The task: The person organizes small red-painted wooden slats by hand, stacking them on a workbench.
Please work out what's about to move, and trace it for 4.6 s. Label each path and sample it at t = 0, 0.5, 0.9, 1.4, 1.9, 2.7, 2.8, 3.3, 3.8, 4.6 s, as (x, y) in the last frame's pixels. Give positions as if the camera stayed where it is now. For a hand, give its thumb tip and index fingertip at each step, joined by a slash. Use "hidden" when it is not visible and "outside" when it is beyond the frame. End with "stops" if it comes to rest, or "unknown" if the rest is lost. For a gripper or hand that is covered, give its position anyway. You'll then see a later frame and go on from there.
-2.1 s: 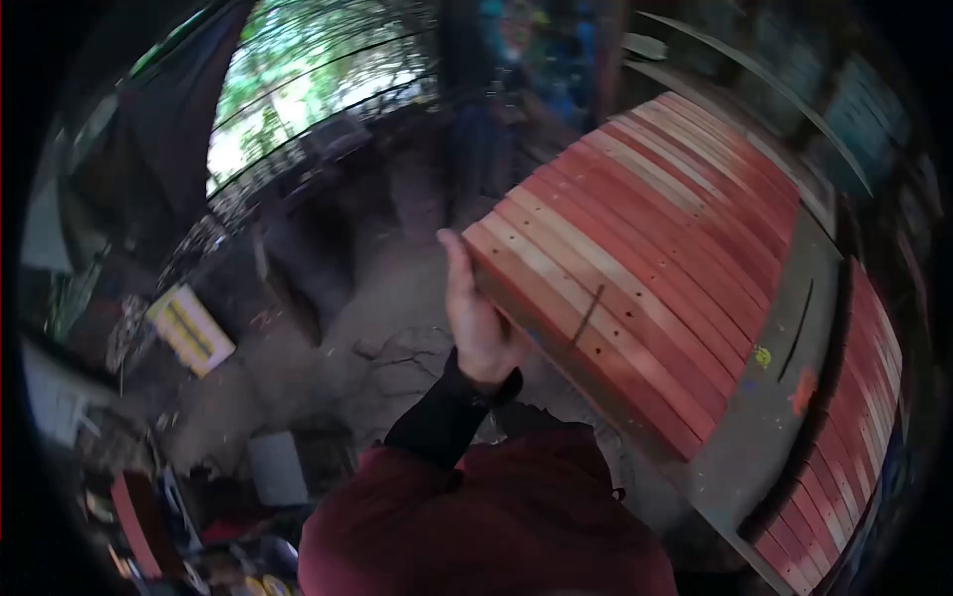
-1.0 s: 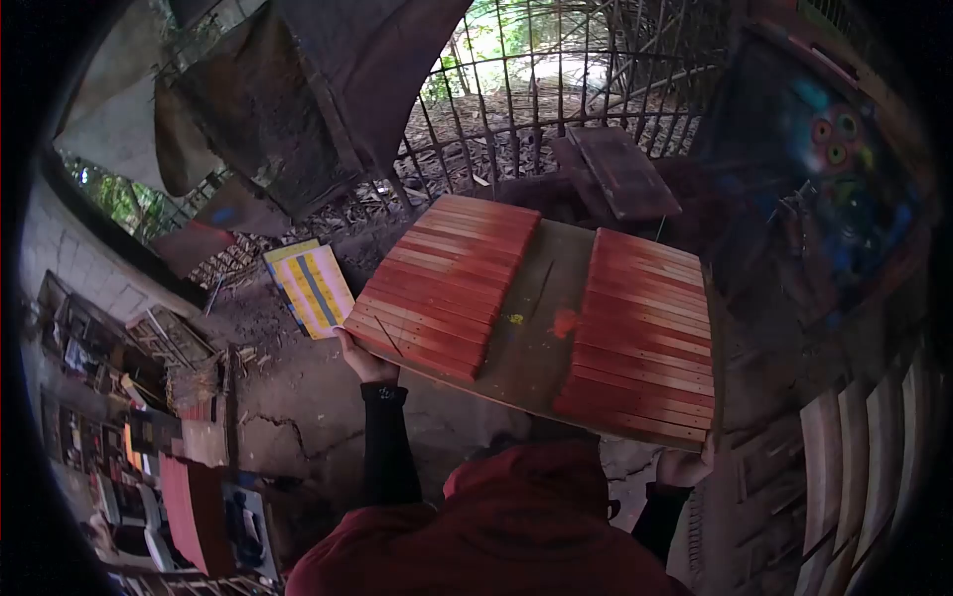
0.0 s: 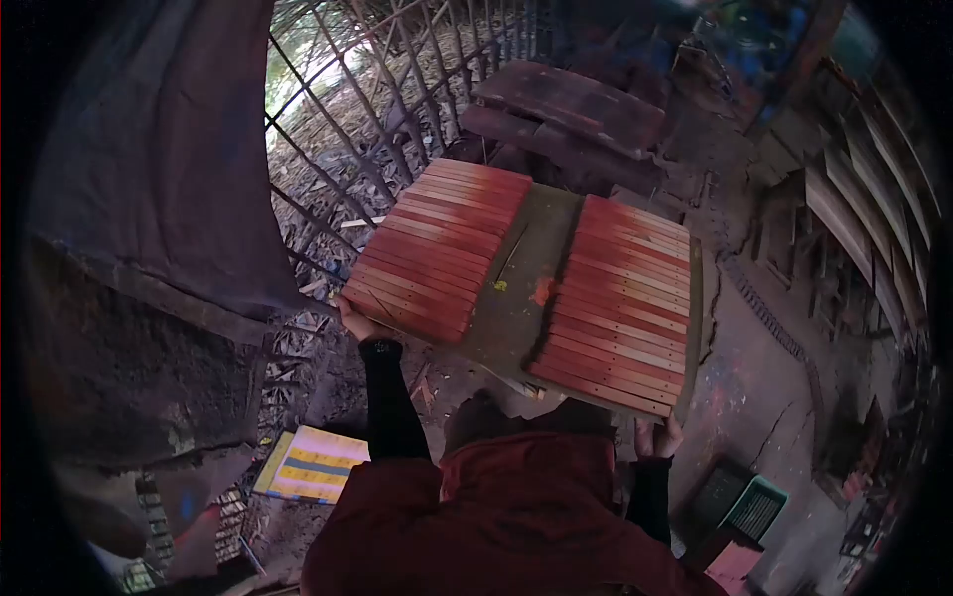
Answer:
dark paint-stained carrying board: (521, 283) (520, 256) (521, 261) (524, 253) stops
thin dark stick tools: (378, 299) hidden hidden hidden (364, 263) (426, 293) (430, 284) (492, 270) (503, 266) (430, 344)
left hand: (335, 301)/(358, 282) (357, 261)/(382, 246) (365, 262)/(383, 250) (394, 277)/(397, 270) (357, 262)/(363, 257) (449, 289)/(459, 292) (459, 277)/(470, 283) (496, 272)/(512, 269) (503, 261)/(514, 283) (439, 353)/(450, 362)
right hand: (667, 421)/(660, 399) (622, 400)/(610, 379) (645, 397)/(617, 384) (730, 343)/(728, 336) (534, 238)/(529, 229) (525, 260)/(513, 236) (523, 253)/(514, 238) (516, 288)/(510, 288) (656, 200)/(666, 191) (524, 124)/(525, 117)

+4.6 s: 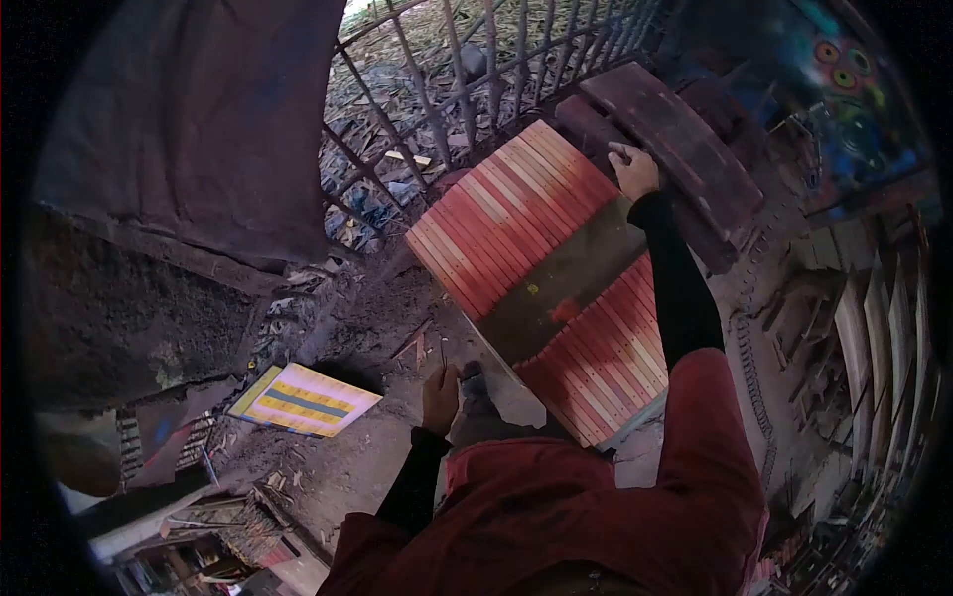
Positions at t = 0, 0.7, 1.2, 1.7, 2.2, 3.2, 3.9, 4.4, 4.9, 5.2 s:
pale plywood sheet: (480, 388) (480, 388) (480, 388) (427, 358) (445, 349) (319, 509) (647, 590) (757, 271) (718, 195) (627, 162)
thin dark stick tools: (444, 355) (401, 409) (420, 391) (386, 418) (352, 438) hidden (453, 510) (527, 497) (478, 532) (454, 546)
left hand: (450, 369)/(458, 378) (412, 421)/(421, 425) (418, 391)/(433, 382) (394, 418)/(405, 422) (359, 440)/(370, 444) (304, 523)/(334, 511) (501, 503)/(493, 504) (529, 504)/(546, 504) (496, 544)/(491, 524) (473, 553)/(453, 537)
right hand: (615, 154)/(617, 144) (610, 93)/(613, 91) (434, 397)/(431, 384) (474, 387)/(483, 367) (496, 384)/(508, 360) (416, 494)/(392, 494) (669, 485)/(664, 437) (770, 365)/(769, 351) (696, 277)/(707, 259) (462, 340)/(456, 316)

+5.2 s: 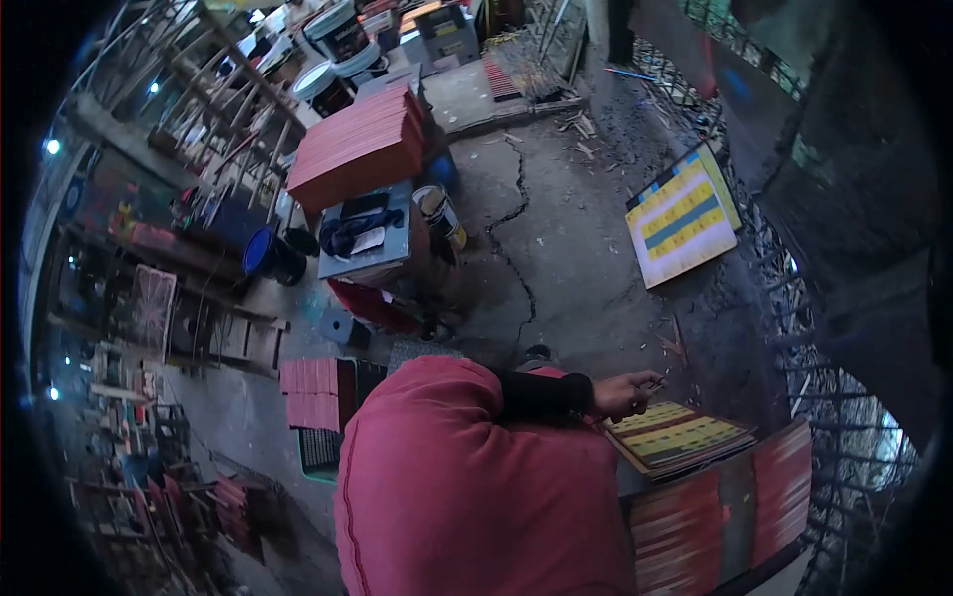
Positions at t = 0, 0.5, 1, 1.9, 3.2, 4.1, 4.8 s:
thin dark stick tools: (658, 380) (544, 242) (465, 184) (448, 96) (390, 80) (394, 77) hidden
left hand: (647, 397)/(663, 381) (539, 253)/(549, 248) (458, 170)/(465, 171) (453, 126)/(453, 140) (480, 216)/(485, 219) (472, 247)/(480, 254) unknown
right hand: (743, 438)/(754, 438) (747, 333)/(757, 328) (483, 194)/(478, 205) (455, 99)/(455, 104) (397, 82)/(391, 80) (432, 72)/(430, 69) unknown

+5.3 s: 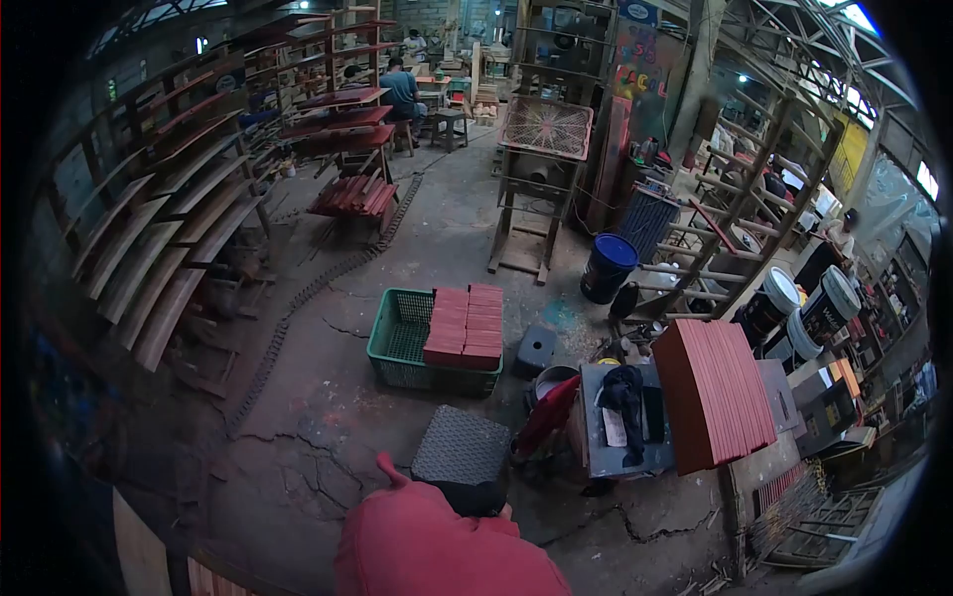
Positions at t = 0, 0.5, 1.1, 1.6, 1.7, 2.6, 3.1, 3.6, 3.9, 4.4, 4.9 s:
bundle of red wooden slats: hidden hidden hidden (194, 588) (194, 588) (194, 588) (201, 587) (198, 573) (197, 582) (194, 582) (165, 582)
bundle of red wooden slats: hidden hidden hidden outside outside outside (217, 595) (217, 583) (216, 590) (212, 591) (177, 586)

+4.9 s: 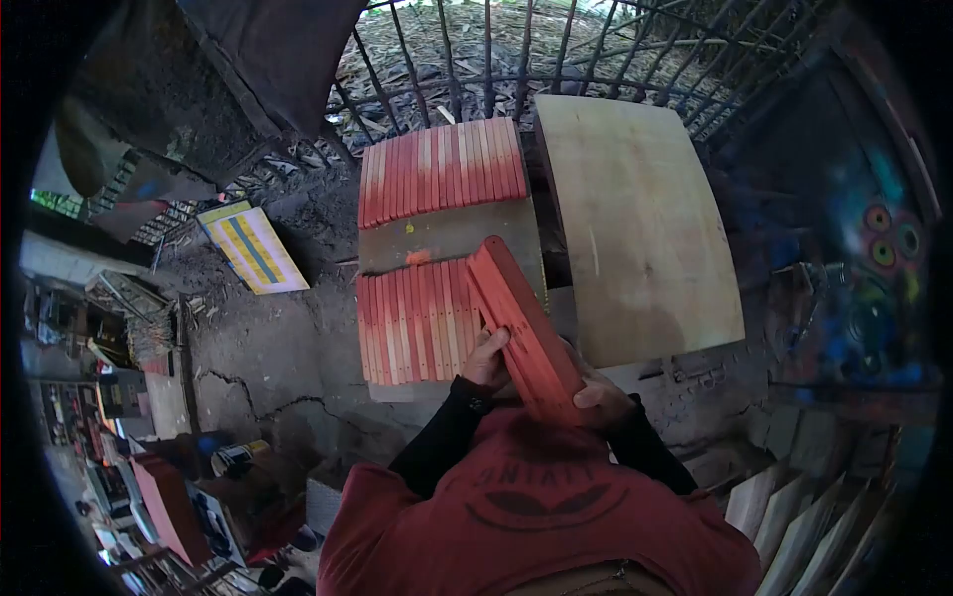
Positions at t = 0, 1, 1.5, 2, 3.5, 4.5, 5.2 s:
bundle of red wooden slats: (533, 328) (578, 206) (561, 114) (556, 115) (564, 122) stops
bundle of red wooden slats: (514, 335) (535, 234) (511, 288) (502, 291) (520, 266) (606, 114) (599, 121)
left hand: (495, 327)/(521, 310) (553, 218)/(545, 209) (520, 268)/(516, 263) (509, 271)/(505, 268) (525, 245)/(526, 245) (529, 201)/(526, 194) (475, 275)/(477, 270)
right hand: (583, 402)/(542, 337) (578, 221)/(576, 208) (551, 114)/(566, 106) (548, 115)/(566, 107) (575, 111)/(591, 115) (597, 117)/(604, 116) (598, 114)/(611, 116)

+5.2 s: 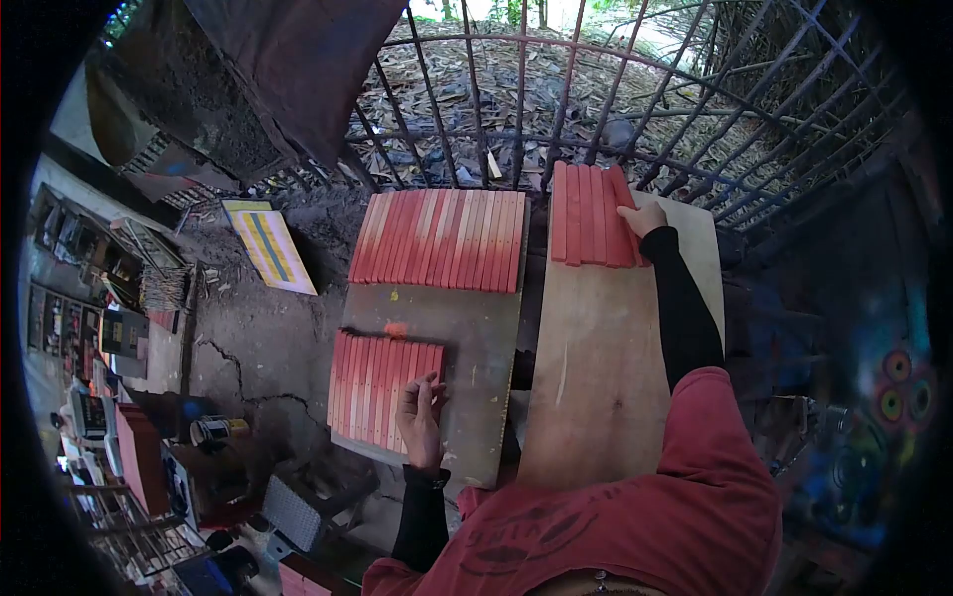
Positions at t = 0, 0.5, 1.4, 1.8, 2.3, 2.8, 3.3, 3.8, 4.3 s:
bundle of partly red slats: (427, 387) (427, 387) (435, 398) (437, 391) (444, 381) (481, 380) (660, 237) (649, 220) (661, 225)
bundle of partly red slats: (401, 395) (401, 395) (412, 397) (409, 383) (420, 385) (445, 388) (458, 389) (438, 407) (453, 407)
left hand: (423, 386)/(430, 379) (392, 456)/(394, 446) (437, 452)/(383, 436) (436, 445)/(386, 420) (451, 435)/(402, 411) (469, 418)/(444, 385) (486, 418)/(471, 396) (467, 432)/(448, 416) (486, 430)/(468, 410)
right hand: (620, 209)/(635, 211) (634, 208)/(643, 213) (441, 374)/(406, 347) (442, 373)/(434, 336) (434, 408)/(436, 397) (460, 404)/(460, 382) (652, 230)/(652, 231) (642, 214)/(652, 211) (662, 213)/(672, 214)

